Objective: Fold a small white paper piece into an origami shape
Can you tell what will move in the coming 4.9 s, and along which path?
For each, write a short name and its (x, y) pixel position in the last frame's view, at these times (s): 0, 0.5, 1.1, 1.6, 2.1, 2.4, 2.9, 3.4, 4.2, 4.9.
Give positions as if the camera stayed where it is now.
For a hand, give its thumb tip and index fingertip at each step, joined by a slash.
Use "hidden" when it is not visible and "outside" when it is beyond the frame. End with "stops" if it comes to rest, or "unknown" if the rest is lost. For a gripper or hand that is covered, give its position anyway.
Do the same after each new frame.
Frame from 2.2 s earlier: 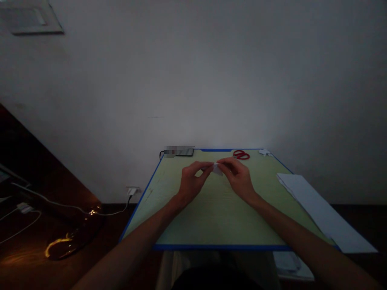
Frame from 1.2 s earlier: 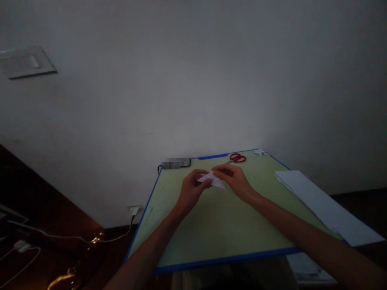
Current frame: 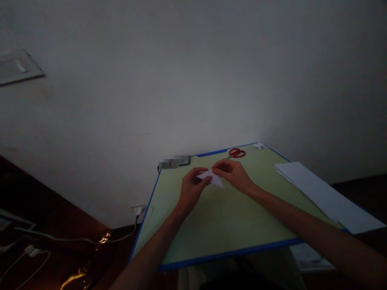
left hand: (213, 177)/(208, 171) (210, 175)/(207, 175) (208, 173)/(206, 174) (210, 174)/(208, 175) (210, 175)/(206, 176) (208, 175)/(206, 177) (213, 176)/(210, 176) (213, 178)/(211, 181) (212, 178)/(210, 180) (210, 175)/(207, 177)
right hand: (212, 171)/(214, 169) (213, 174)/(211, 170) (212, 175)/(209, 172) (213, 171)/(211, 168) (212, 172)/(210, 170) (211, 175)/(208, 173) (212, 170)/(211, 169) (213, 176)/(217, 177) (215, 176)/(220, 176) (214, 170)/(216, 174)

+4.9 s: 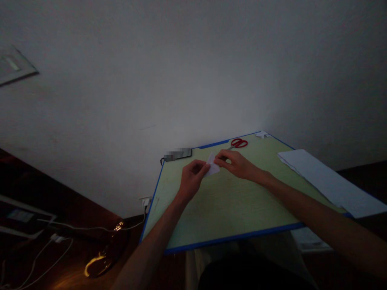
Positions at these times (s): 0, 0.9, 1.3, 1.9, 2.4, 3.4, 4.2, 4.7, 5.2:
left hand: (211, 166)/(208, 168) (209, 165)/(208, 165) (210, 165)/(210, 168) (208, 165)/(207, 168) (208, 165)/(207, 166) (209, 165)/(207, 170) (206, 164)/(202, 157) (209, 165)/(204, 165) (208, 164)/(205, 164)
right hand: (214, 161)/(217, 164) (212, 165)/(211, 163) (212, 165)/(208, 163) (211, 167)/(207, 166) (209, 166)/(211, 167) (211, 163)/(210, 163) (211, 166)/(207, 158) (213, 161)/(211, 157) (211, 162)/(210, 158)

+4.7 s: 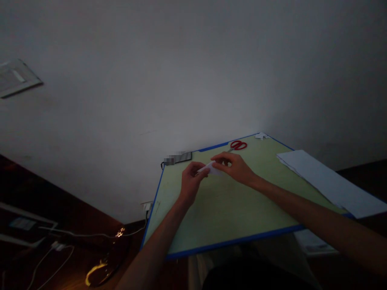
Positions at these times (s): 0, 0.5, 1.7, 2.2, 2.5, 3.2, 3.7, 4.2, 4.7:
left hand: (210, 169)/(205, 168) (208, 168)/(206, 168) (209, 168)/(206, 168) (210, 169)/(208, 167) (209, 168)/(208, 167) (208, 169)/(208, 169) (208, 167)/(206, 168) (210, 169)/(208, 171) (211, 173)/(209, 176)
right hand: (213, 164)/(211, 160) (211, 165)/(210, 161) (211, 164)/(212, 163) (210, 167)/(209, 165) (211, 167)/(209, 166) (210, 169)/(208, 168) (211, 166)/(211, 165) (211, 169)/(213, 169) (215, 174)/(213, 174)

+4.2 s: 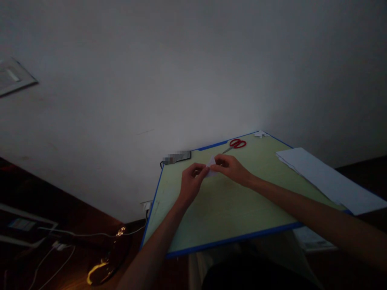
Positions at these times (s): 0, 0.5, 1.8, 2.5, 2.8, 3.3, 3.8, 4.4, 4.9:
right hand: (210, 167)/(213, 167) (214, 173)/(213, 173) (210, 163)/(212, 166) (210, 164)/(213, 165) (212, 160)/(215, 160) (210, 167)/(212, 165) (211, 163)/(213, 165) (211, 166)/(213, 163) (210, 166)/(213, 167)

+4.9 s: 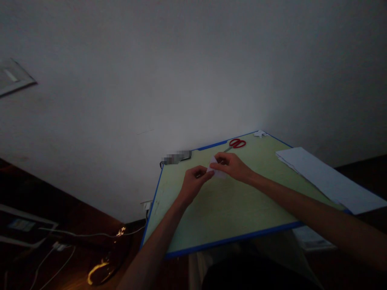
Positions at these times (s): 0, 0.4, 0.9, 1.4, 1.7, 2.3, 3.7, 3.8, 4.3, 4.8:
small white folded origami paper: (215, 168) (206, 172) (205, 163) (204, 161) (206, 165) (207, 173) (207, 171) (206, 171) (206, 173) (210, 176)
left hand: (214, 172)/(211, 176) (205, 165)/(203, 167) (210, 169)/(203, 157) (207, 165)/(206, 171) (208, 166)/(206, 164) (210, 170)/(208, 170) (211, 172)/(206, 165) (211, 171)/(205, 163) (209, 167)/(208, 166) (212, 171)/(210, 167)
right hand: (210, 166)/(213, 167) (210, 166)/(213, 166) (210, 166)/(207, 159) (211, 164)/(207, 154) (210, 166)/(206, 156) (211, 165)/(209, 159) (212, 166)/(213, 164) (212, 167)/(211, 166) (213, 165)/(209, 167) (213, 166)/(208, 162)

